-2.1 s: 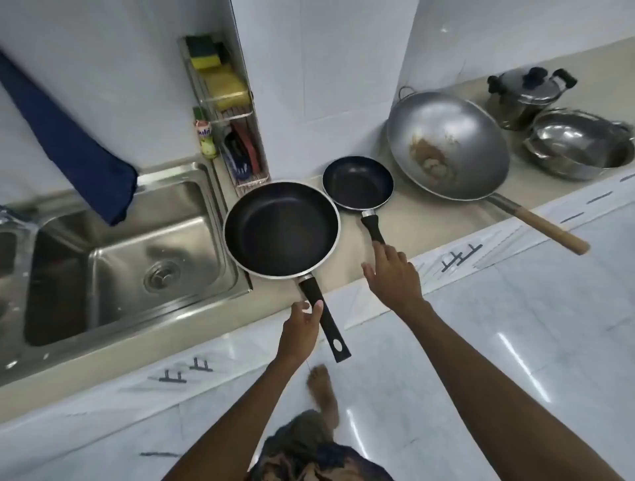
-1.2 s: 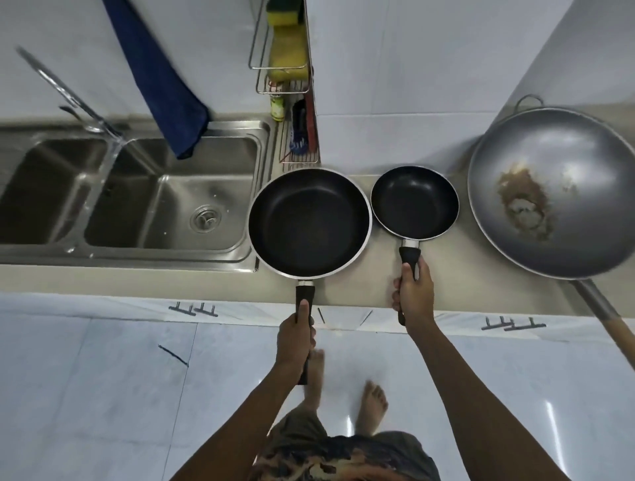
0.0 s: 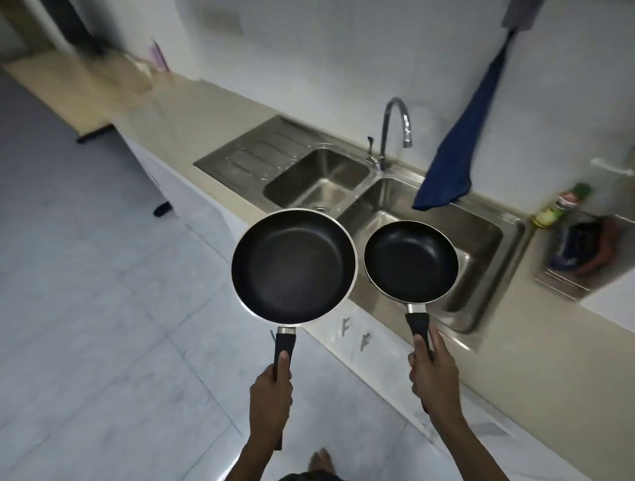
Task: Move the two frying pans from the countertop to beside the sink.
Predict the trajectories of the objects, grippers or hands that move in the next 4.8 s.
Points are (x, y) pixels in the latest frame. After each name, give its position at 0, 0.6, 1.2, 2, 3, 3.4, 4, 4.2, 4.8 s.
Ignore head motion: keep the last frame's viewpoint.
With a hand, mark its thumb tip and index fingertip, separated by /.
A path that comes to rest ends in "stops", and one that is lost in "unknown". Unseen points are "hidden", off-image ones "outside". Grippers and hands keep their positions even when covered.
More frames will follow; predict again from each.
large black frying pan: (294, 266) (176, 199) (124, 131) (142, 91) (177, 86) (180, 90) (188, 90) stops
small black frying pan: (411, 262) (260, 171) (189, 108) (181, 86) (188, 84) (193, 88) (203, 87) (207, 87) (212, 88)
left hand: (281, 352)/(292, 382) (171, 256)/(186, 276) (119, 169)/(131, 184) (116, 106)/(115, 120) (138, 89)/(129, 96) (140, 91)/(133, 101) (148, 90)/(143, 99) (149, 89)/(143, 97) (149, 87)/(140, 93)
right hand: (416, 336)/(423, 318) (270, 221)/(275, 208) (195, 141)/(201, 135) (170, 106)/(180, 105) (166, 98)/(174, 98) (169, 100)/(179, 102) (176, 97)/(186, 100) (180, 96)/(190, 97) (183, 96)/(192, 98)

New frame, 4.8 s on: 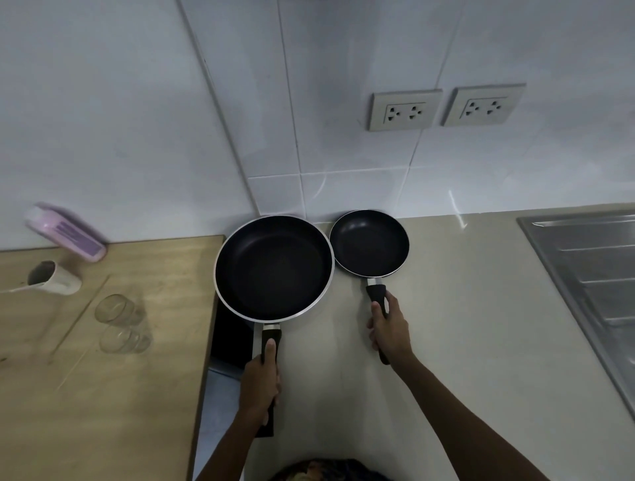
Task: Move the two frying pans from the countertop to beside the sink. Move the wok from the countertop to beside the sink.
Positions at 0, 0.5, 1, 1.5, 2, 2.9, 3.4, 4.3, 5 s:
left hand: (272, 342)/(277, 377) (272, 344)/(277, 377) (272, 393)/(280, 428) (366, 469)/outside outside outside outside outside outside
right hand: (375, 303)/(380, 292) (378, 307)/(382, 300) (385, 349)/(387, 352) (440, 449)/(434, 429) outside outside outside outside outside

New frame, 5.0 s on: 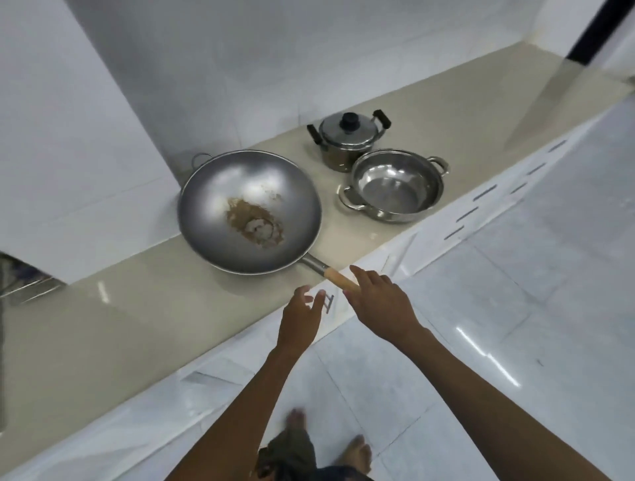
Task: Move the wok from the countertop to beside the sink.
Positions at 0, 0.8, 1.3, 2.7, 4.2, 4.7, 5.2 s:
steel wok with wooden handle: (250, 211) (253, 209) (262, 215) outside hidden hidden hidden
left hand: (323, 290)/(313, 289) (310, 253)/(325, 260) (315, 253)/(336, 263) outside unknown
right hand: (347, 291)/(349, 268) (339, 278)/(342, 287) (354, 277)/(351, 283) outside unknown

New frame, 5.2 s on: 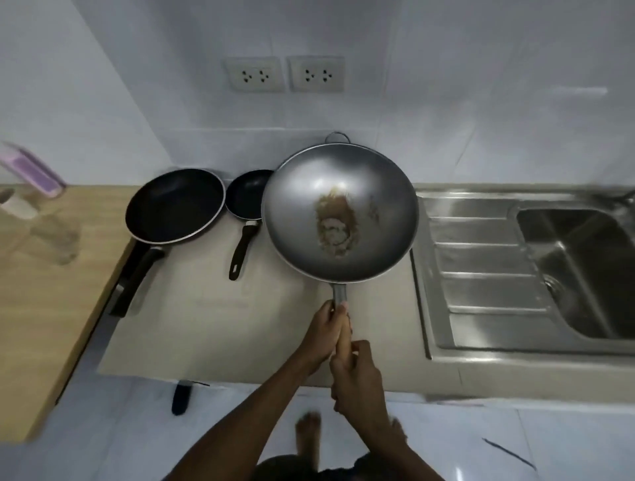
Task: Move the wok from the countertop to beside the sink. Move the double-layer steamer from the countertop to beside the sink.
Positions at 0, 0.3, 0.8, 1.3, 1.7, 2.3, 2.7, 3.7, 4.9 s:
steel wok with wooden handle: (339, 212) (325, 216) (326, 209) (327, 199) (329, 196) (327, 198) (326, 200) (340, 221) hidden
left hand: (344, 303)/(348, 317) (334, 308)/(336, 321) (333, 304)/(336, 313) (335, 298)/(330, 311) (333, 295)/(327, 293) (332, 294)/(324, 290) (329, 301)/(322, 294) (328, 423)/(316, 403) outside
right hand: (336, 353)/(340, 356) (318, 359)/(322, 355) (320, 349)/(324, 344) (324, 338)/(332, 336) (323, 336)/(332, 332) (318, 332)/(331, 329) (318, 334)/(332, 329) (380, 440)/(383, 412) outside

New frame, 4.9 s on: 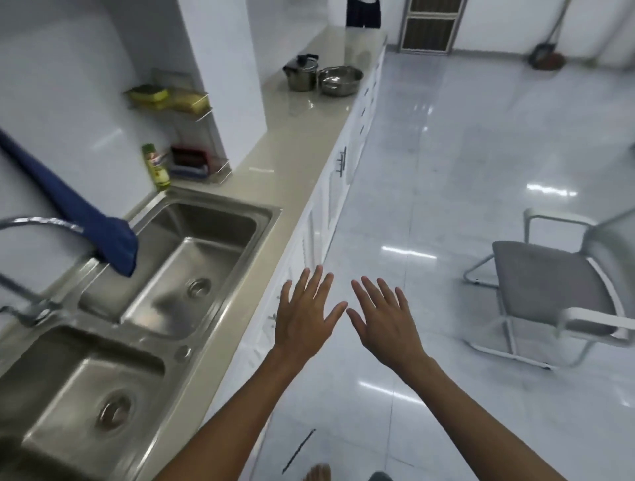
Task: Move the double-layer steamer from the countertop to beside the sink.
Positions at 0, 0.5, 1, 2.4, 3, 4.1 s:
two-handled steel steamer pot: (340, 80) (340, 80) (340, 80) (342, 75) (342, 77) (366, 123)
left hand: (348, 307)/(331, 275) (380, 182)/(367, 171) (387, 115)/(376, 113) (330, 77)/(324, 85) (330, 79)/(333, 87) (403, 122)/(400, 130)
right hand: (350, 310)/(356, 287) (384, 189)/(387, 179) (393, 124)/(396, 119) (352, 61)/(352, 61) (347, 59)/(345, 62) (336, 93)/(333, 98)

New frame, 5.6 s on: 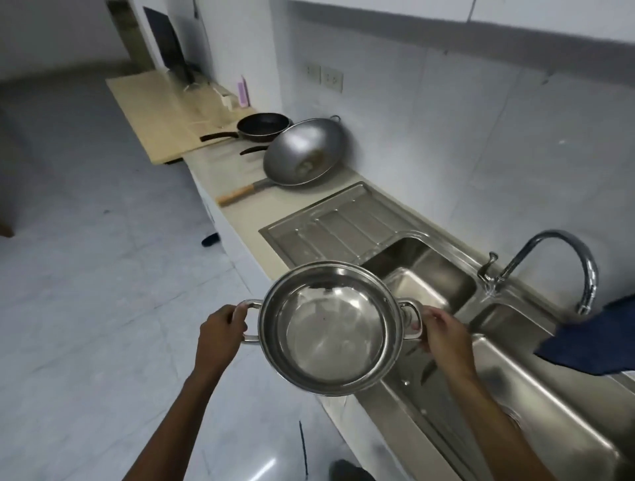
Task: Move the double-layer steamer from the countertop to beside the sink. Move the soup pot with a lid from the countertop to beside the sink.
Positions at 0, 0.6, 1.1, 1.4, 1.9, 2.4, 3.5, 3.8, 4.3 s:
two-handled steel steamer pot: (330, 327) (352, 219) (362, 202) stops
left hand: (243, 302)/(247, 322) (299, 199)/(306, 196) (319, 191)/(327, 185) (321, 193)/(326, 187) (325, 191)/(328, 188) (326, 191)/(324, 187) (315, 205)/(312, 210) (314, 227)/(317, 220) (358, 360)/(390, 342)
right hand: (424, 310)/(416, 311) (412, 232)/(410, 225) (406, 218)/(407, 202) (406, 218)/(412, 203) (407, 218)/(417, 210) (406, 217)/(417, 212) (365, 222)/(381, 220) (347, 236)/(366, 229) (376, 384)/(408, 393)

